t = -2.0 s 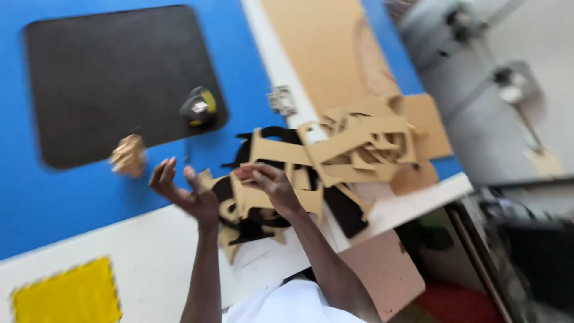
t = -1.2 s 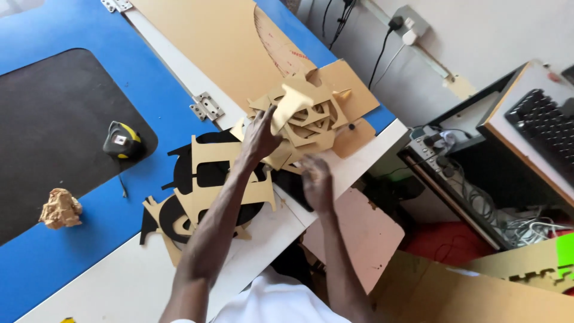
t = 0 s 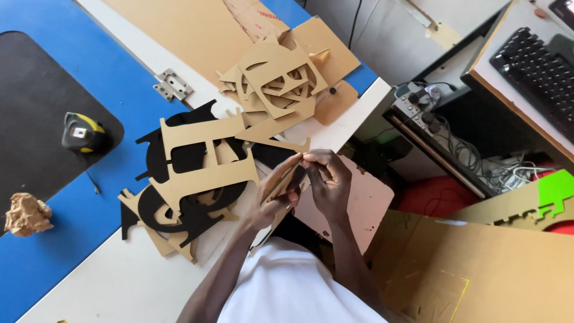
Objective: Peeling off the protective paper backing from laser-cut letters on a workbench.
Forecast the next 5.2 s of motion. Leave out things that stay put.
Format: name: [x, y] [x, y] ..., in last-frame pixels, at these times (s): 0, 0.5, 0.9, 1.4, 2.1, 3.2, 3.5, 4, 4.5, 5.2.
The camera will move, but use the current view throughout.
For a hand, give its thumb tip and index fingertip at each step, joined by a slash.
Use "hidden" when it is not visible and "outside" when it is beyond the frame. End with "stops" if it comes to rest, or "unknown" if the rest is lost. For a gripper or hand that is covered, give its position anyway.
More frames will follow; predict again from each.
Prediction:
laser-cut letter L: [282, 190] [286, 200] [286, 205] [281, 203] [283, 201] [270, 193] [267, 193] [263, 198] [261, 199] [254, 196]
brown paper backing: hidden hidden hidden hidden hidden [271, 172] [268, 177] [261, 186] [255, 188] [250, 185]
left hand: [298, 197]/[299, 157] [304, 208]/[304, 168] [305, 207]/[305, 165] [298, 203]/[298, 166] [300, 198]/[300, 160] [280, 185]/[273, 146] [277, 184]/[268, 137] [262, 201]/[267, 143] [255, 197]/[264, 139] [260, 202]/[264, 137]
right hand: [305, 160]/[305, 156] [307, 174]/[308, 170] [309, 176]/[310, 171] [302, 174]/[303, 174] [305, 166]/[305, 164] [278, 171]/[277, 173] [277, 173]/[277, 179] [279, 172]/[269, 172] [272, 177]/[259, 182] [251, 189]/[255, 192]

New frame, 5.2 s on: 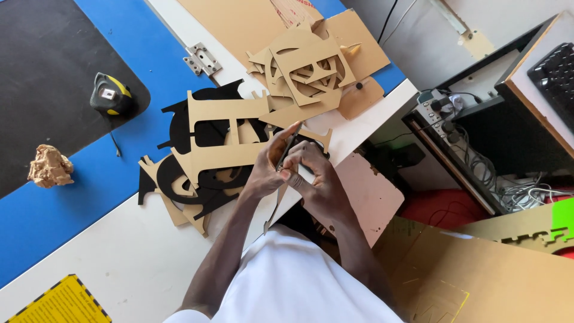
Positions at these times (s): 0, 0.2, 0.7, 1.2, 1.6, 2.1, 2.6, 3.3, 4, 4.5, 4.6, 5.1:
laser-cut letter L: [283, 175] [282, 174] [280, 175] [277, 172] [283, 172] [282, 172] [258, 161] [275, 173] [278, 177] [276, 179] [273, 176] [244, 162]
brown paper backing: [281, 163] [278, 162] [287, 165] [280, 166] [294, 169] [306, 169] [340, 180] [298, 160] [298, 164] [286, 170] [285, 171] [326, 199]
left hand: [289, 181]/[296, 120] [293, 178]/[295, 121] [290, 182]/[295, 122] [254, 163]/[281, 125] [251, 149]/[283, 128] [246, 144]/[271, 153] [211, 125]/[256, 128] [244, 138]/[268, 158] [265, 135]/[289, 151] [251, 146]/[280, 145] [242, 146]/[269, 148] [191, 131]/[241, 129]
right hand: [282, 168]/[284, 172] [282, 170]/[285, 173] [289, 164]/[291, 166] [283, 163]/[282, 162] [300, 165]/[299, 166] [325, 158]/[326, 155] [384, 152]/[382, 148] [288, 153]/[283, 148] [295, 156]/[290, 154] [293, 163]/[292, 166] [298, 170]/[296, 173] [344, 169]/[342, 165]

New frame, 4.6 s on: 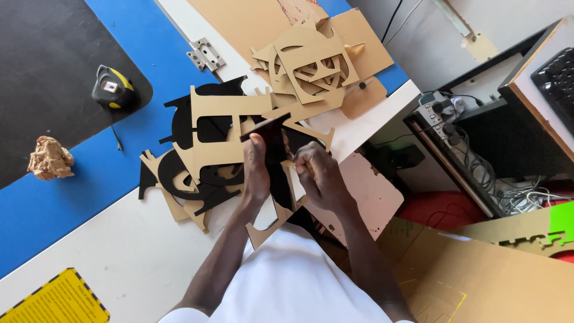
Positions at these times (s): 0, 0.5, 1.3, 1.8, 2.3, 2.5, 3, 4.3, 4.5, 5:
laser-cut letter L: [277, 172] [250, 156] [259, 153] [262, 155] [263, 154] [260, 154] [255, 153] [274, 133] [268, 132] [250, 141]
brown paper backing: [291, 167] [331, 196] [289, 185] [292, 190] [293, 190] [284, 181] [287, 181] [303, 176] [299, 178] [306, 179]
left hand: [247, 142]/[273, 144] [197, 124]/[247, 124] [229, 110]/[265, 112] [234, 109]/[262, 116] [235, 109]/[262, 114] [231, 111]/[258, 112] [223, 115]/[249, 105] [295, 144]/[301, 140] [287, 139]/[292, 135] [257, 146]/[247, 110]
right hand: [303, 166]/[301, 169] [349, 166]/[347, 162] [269, 182]/[263, 179] [271, 181]/[264, 183] [273, 178]/[268, 180] [279, 178]/[273, 183] [278, 178]/[274, 185] [286, 175]/[288, 172] [277, 192]/[283, 172] [284, 181]/[283, 172]

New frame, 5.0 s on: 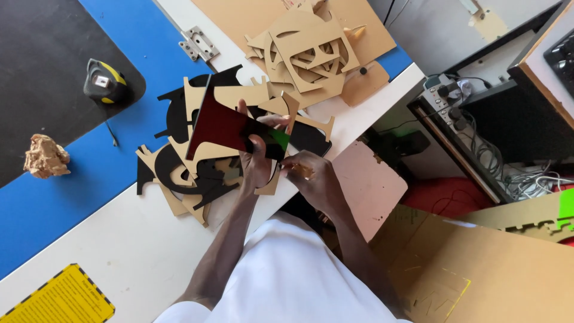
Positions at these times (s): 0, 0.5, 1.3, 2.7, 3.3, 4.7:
laser-cut letter L: [244, 133] [240, 141] [244, 147] [240, 137] [243, 134] [234, 125]
brown paper backing: [304, 170] [305, 182] [298, 180] [290, 181] [285, 183] [313, 162]
left hand: [251, 138]/[241, 100] [252, 148]/[239, 102] [265, 149]/[248, 104] [267, 134]/[242, 101] [268, 131]/[248, 99] [231, 116]/[246, 91]
right hand: [282, 173]/[281, 164] [288, 169]/[282, 165] [285, 170]/[283, 171] [279, 178]/[273, 171] [281, 186]/[280, 179] [300, 152]/[293, 144]

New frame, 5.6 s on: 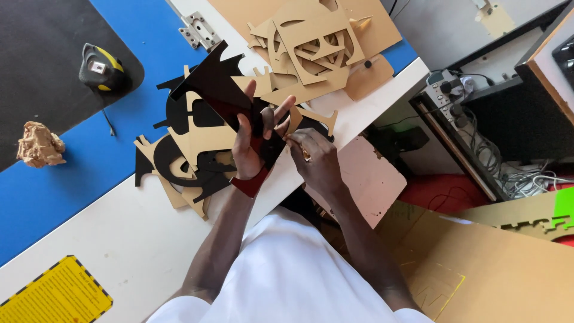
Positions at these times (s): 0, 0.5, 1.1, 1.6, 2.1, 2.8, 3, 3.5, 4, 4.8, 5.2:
laser-cut letter L: [235, 115] [239, 111] [256, 116] [249, 112] [250, 113] [265, 117] [272, 127] [213, 107] [226, 115] stops
brown paper backing: [305, 153] [305, 154] [302, 154] [320, 157] [319, 140] [328, 135] [344, 129] [296, 178] [289, 188] stops
left hand: [238, 117]/[254, 84] [246, 115]/[258, 83] [261, 113]/[272, 88] [243, 113]/[268, 90] [245, 114]/[269, 92] [261, 120]/[287, 103] [270, 124]/[291, 111] [207, 99]/[211, 74] [219, 104]/[229, 83] stops
right hand: [286, 140]/[286, 137] [292, 140]/[290, 135] [294, 148]/[294, 149] [320, 134]/[321, 132] [304, 133]/[307, 135] [320, 123]/[314, 122] [338, 116]/[332, 116] [270, 180]/[274, 174] [265, 179]/[261, 182] [265, 174]/[265, 182] [267, 184]/[270, 188]

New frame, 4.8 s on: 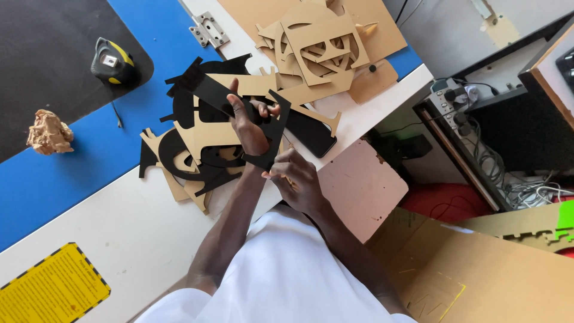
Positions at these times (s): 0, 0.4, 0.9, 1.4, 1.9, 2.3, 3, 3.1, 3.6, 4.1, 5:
laser-cut letter L: [231, 106] [230, 104] [265, 102] [231, 120] [237, 117] stops
laser-cut letter E: [325, 45] [325, 45] [325, 45] [325, 45] [328, 47] [334, 84] [333, 158] [338, 166] [287, 149] [298, 174] [323, 183]
brown paper backing: [289, 181] [290, 181] [302, 180] [324, 164] [329, 169] [335, 156] [338, 144] [339, 142] [342, 131] [353, 150] [372, 165]
left hand: [227, 97]/[236, 79] [226, 98]/[238, 79] [281, 121]/[267, 79] [297, 129]/[292, 96] [317, 92]/[322, 77] [295, 63]/[298, 59] [255, 126]/[294, 109] [301, 146]/[324, 122] [292, 160]/[294, 124] [310, 180]/[322, 120] [324, 190]/[340, 130]
right hand: [269, 168]/[268, 175] [270, 177]/[273, 181] [308, 140]/[302, 143] [329, 130]/[325, 125] [337, 135]/[332, 131] [355, 117]/[360, 103] [354, 122]/[352, 114] [358, 117]/[352, 112] [335, 109]/[332, 103] [331, 127]/[335, 123] [351, 137]/[352, 136]

